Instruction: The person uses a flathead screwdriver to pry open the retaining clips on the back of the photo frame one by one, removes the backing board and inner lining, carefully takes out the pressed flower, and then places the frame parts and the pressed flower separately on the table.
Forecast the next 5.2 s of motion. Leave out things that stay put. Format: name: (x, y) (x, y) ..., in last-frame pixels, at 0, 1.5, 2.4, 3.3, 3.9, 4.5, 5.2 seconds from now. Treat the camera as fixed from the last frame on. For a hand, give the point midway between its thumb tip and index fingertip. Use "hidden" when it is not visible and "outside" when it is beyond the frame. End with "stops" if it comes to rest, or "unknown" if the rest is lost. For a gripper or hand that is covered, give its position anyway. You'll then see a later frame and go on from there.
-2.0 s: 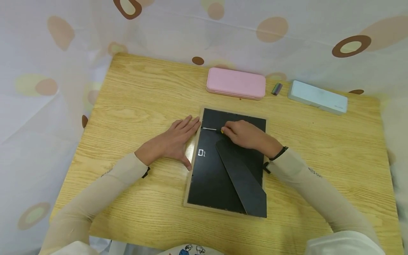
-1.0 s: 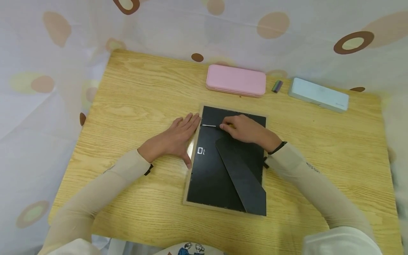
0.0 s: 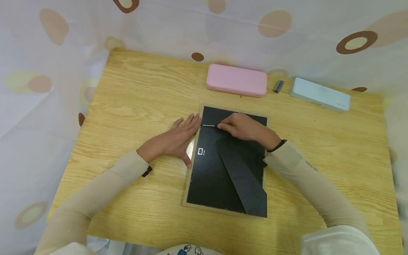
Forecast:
yellow-handled flathead screwdriver: (220, 126) hidden hidden (215, 127) (223, 146) (226, 151) (228, 152)
left hand: (202, 143) (202, 142) (202, 143) (200, 148) (197, 172) (196, 179) unknown
right hand: (223, 128) (211, 118) (200, 117) (218, 125) (227, 142) (233, 149) (233, 153)

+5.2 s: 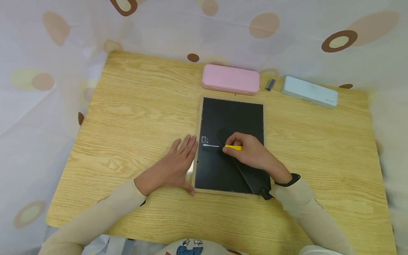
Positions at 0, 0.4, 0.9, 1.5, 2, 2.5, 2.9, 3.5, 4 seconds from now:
yellow-handled flathead screwdriver: (224, 147) (223, 151) (219, 156) (219, 156) (220, 156) (219, 157) (219, 156) stops
right hand: (229, 148) (228, 153) (225, 156) (225, 158) (226, 159) (225, 159) (224, 158) stops

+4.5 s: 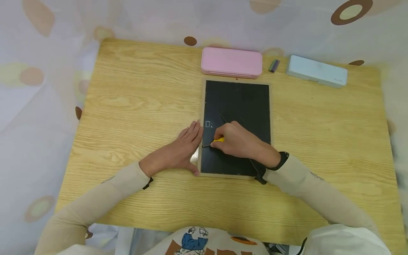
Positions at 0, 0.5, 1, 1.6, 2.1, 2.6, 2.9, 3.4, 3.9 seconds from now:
yellow-handled flathead screwdriver: hidden (208, 139) hidden hidden (213, 139) (230, 134) (233, 133) (239, 132) (240, 132)

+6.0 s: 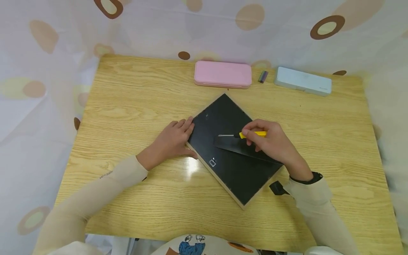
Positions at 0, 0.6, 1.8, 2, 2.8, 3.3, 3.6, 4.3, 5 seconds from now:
wooden photo frame with black backing: (235, 147) (241, 153) (248, 145) stops
yellow-handled flathead screwdriver: (242, 135) (237, 135) (227, 137) (225, 136) (224, 137) (224, 138) (224, 138) (223, 136) (220, 136)
left hand: (200, 141) (208, 158) (204, 154) (203, 152) stops
right hand: (245, 134) (241, 135) (232, 137) (230, 137) (229, 137) (228, 138) (228, 138) (226, 136) (222, 138)

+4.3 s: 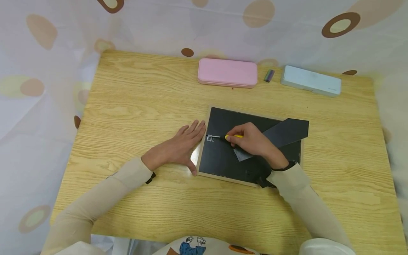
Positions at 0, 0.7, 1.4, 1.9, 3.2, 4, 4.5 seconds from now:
yellow-handled flathead screwdriver: (226, 137) (224, 138) (218, 132) hidden hidden (239, 132) (246, 135)
right hand: (230, 138) (225, 139) (218, 133) (214, 128) (216, 123) (244, 129) (251, 132)

